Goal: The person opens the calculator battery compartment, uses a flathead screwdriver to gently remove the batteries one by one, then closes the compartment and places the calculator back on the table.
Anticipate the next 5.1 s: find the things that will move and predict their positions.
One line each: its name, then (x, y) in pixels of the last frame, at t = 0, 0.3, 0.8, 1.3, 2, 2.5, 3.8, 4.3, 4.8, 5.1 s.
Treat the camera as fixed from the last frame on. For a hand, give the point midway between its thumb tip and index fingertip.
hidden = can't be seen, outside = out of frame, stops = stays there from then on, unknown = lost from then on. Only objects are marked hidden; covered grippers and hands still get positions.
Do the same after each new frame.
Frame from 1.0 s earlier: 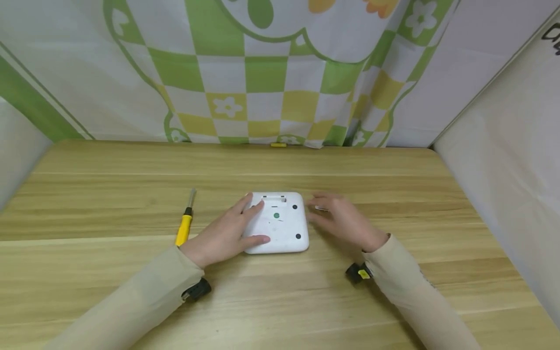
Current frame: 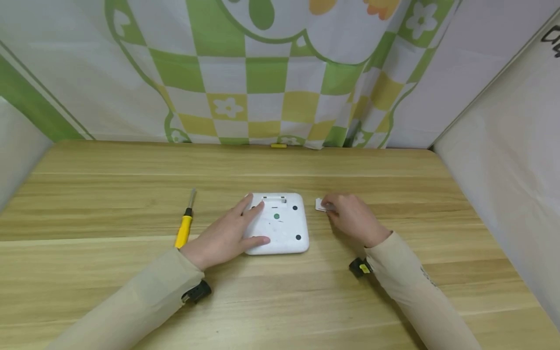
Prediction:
small white battery cover: (322, 204) (322, 204) (313, 201) (299, 198) (277, 199) (271, 201) stops
right hand: (317, 208) (317, 207) (308, 203) (295, 201) (276, 203) (268, 205) stops

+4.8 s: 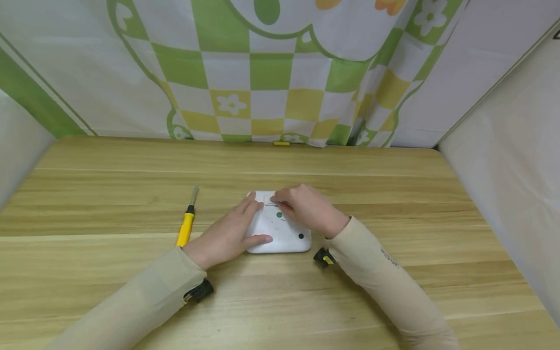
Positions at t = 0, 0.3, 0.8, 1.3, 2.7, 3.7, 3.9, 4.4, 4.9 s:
left hand: (259, 219) (261, 220) (261, 220) (261, 220) (260, 220) (258, 217) (258, 216) (260, 209) (263, 203)
right hand: (268, 203) (270, 204) (276, 209) (276, 210) (287, 205) (293, 196) (293, 193) (296, 185) (291, 191)

